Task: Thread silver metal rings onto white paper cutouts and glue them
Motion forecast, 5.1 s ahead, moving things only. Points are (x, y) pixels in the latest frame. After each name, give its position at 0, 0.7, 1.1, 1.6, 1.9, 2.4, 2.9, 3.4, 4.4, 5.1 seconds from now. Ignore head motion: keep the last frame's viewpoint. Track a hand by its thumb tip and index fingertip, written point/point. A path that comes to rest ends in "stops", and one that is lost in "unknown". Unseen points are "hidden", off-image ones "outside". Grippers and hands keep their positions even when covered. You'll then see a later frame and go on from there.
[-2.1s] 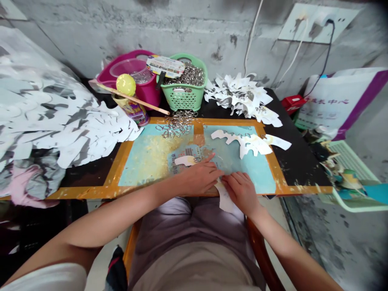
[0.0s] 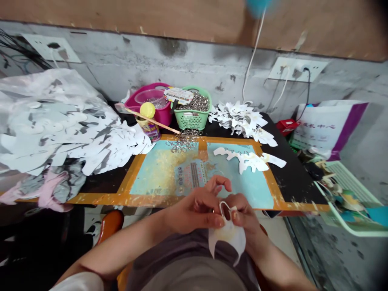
white notched paper cutout with silver rings: (226, 230) (208, 222) (201, 204) (198, 201) (200, 203) (200, 203) (200, 201) (201, 199) (198, 197) (200, 202)
left hand: (230, 221)/(215, 230) (206, 212)/(199, 223) (164, 196)/(176, 201) (200, 198)/(195, 214) (200, 202)/(192, 219) (199, 201)/(194, 216) (198, 198)/(197, 213) (201, 197)/(199, 201) (196, 195)/(197, 195) (210, 201)/(208, 201)
right hand: (232, 215)/(234, 227) (211, 219)/(213, 222) (218, 205)/(214, 204) (238, 201)/(216, 204) (209, 199)/(208, 203) (216, 198)/(208, 205) (205, 201)/(206, 205) (208, 202)/(212, 207) (207, 201)/(208, 205) (211, 193)/(214, 206)

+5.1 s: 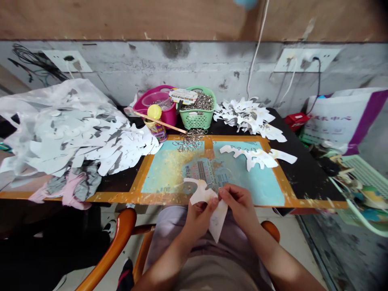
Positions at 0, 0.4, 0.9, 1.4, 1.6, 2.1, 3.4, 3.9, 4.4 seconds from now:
left hand: (219, 198)/(217, 198) (218, 199)/(217, 200) (213, 196)/(214, 199) (193, 195)/(202, 195) (201, 192)/(201, 197) (194, 194)/(201, 194) (203, 190)/(200, 189) (204, 191)/(202, 191) (206, 192)/(205, 192)
right hand: (220, 189)/(223, 202) (218, 188)/(221, 199) (219, 190)/(222, 201) (222, 205)/(224, 210) (236, 207)/(222, 197) (216, 192)/(215, 199) (214, 189)/(212, 188) (212, 192)/(210, 190) (215, 195)/(215, 194)

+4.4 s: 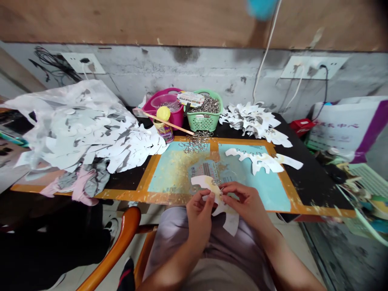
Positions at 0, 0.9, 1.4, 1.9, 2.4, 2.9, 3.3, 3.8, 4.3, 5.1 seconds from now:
white notched paper cutout with silver rings: (218, 198) (230, 198) (224, 193) (223, 191) (242, 207) (226, 194) (228, 196) stops
left hand: (213, 194)/(211, 193) (223, 198)/(223, 198) (219, 188)/(218, 187) (221, 193)/(221, 191) (226, 204)/(219, 184) (217, 202)/(215, 184) (218, 201)/(222, 196) (219, 201)/(222, 204) (218, 202)/(222, 203) (219, 196)/(220, 194)
right hand: (222, 197)/(222, 195) (236, 194)/(235, 196) (236, 193)/(233, 194) (233, 193)/(231, 193) (245, 198)/(242, 200) (221, 197)/(219, 201) (226, 202)/(222, 206) (225, 202)/(223, 204) (234, 200)/(223, 194) (230, 206)/(222, 188)

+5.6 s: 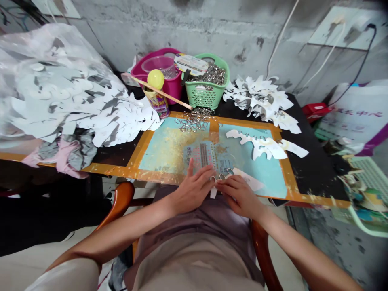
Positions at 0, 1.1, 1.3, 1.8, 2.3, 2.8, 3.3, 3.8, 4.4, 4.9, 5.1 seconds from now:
white notched paper cutout with silver rings: (224, 182) (223, 182) (224, 181) (224, 182) (222, 180) (222, 183) (219, 183) (211, 184) (212, 188) (213, 198) (213, 195)
left hand: (208, 188)/(216, 182) (207, 181)/(216, 183) (207, 184)/(212, 187) (207, 185)/(208, 189) (204, 190)/(214, 185) (207, 198)/(214, 190) (202, 199)/(211, 190) (207, 195)/(198, 184) (211, 186)/(208, 198) (211, 182)/(214, 196) (209, 185)/(212, 197)
right hand: (224, 194)/(213, 187) (222, 194)/(211, 186) (222, 191)/(213, 185) (218, 188)/(209, 180) (221, 188)/(214, 183) (223, 187)/(218, 184) (211, 185)/(214, 184) (214, 179)/(218, 165) (216, 186)/(223, 193) (220, 200)/(222, 209) (223, 194)/(218, 202)

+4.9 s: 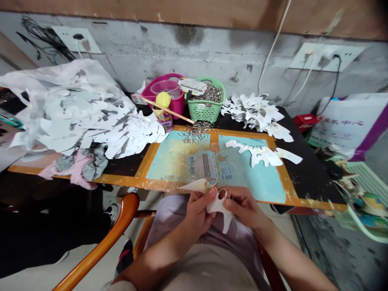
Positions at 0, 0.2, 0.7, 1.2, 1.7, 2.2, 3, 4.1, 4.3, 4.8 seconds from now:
white notched paper cutout with silver rings: (217, 201) (217, 199) (215, 197) (216, 192) (209, 191) (211, 193) (223, 198) (220, 181) (218, 184) (217, 185)
left hand: (215, 187)/(218, 201) (213, 189)/(216, 201) (219, 199)/(216, 208) (206, 182)/(206, 185) (203, 180)/(201, 182) (207, 181)/(205, 181) (208, 191)/(205, 172) (210, 183)/(214, 180) (208, 189)/(216, 182) (209, 185)/(212, 187)
right hand: (224, 201)/(226, 212) (226, 197)/(222, 206) (219, 190)/(221, 205) (224, 186)/(224, 192) (213, 183)/(217, 183) (215, 183)/(213, 182) (222, 186)/(220, 187) (219, 183)/(216, 186) (218, 185)/(215, 187) (222, 190)/(212, 187)

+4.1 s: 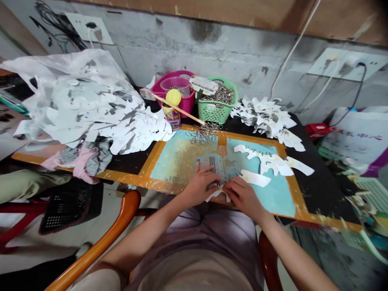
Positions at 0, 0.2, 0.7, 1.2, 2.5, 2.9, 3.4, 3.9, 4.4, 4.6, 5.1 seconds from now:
white notched paper cutout with silver rings: (227, 188) (225, 190) (224, 191) (224, 191) (234, 185) (225, 192) (225, 193) (224, 191) (222, 193) stops
left hand: (216, 188)/(221, 185) (215, 194)/(223, 188) (215, 190)/(217, 193) (215, 192)/(217, 193) (219, 202)/(224, 198) (214, 191)/(218, 189) (216, 202)/(222, 196) (214, 195)/(221, 192) (208, 195)/(218, 192) (209, 198)/(219, 190) (214, 194)/(216, 197)
right hand: (226, 189)/(223, 192) (225, 191)/(221, 193) (229, 197)/(219, 193) (228, 197)/(220, 189) (226, 201)/(220, 197) (225, 203)/(215, 196) (226, 203)/(216, 198) (226, 202)/(218, 193) (226, 203)/(220, 196) (226, 202)/(220, 196) (220, 198)/(219, 194)

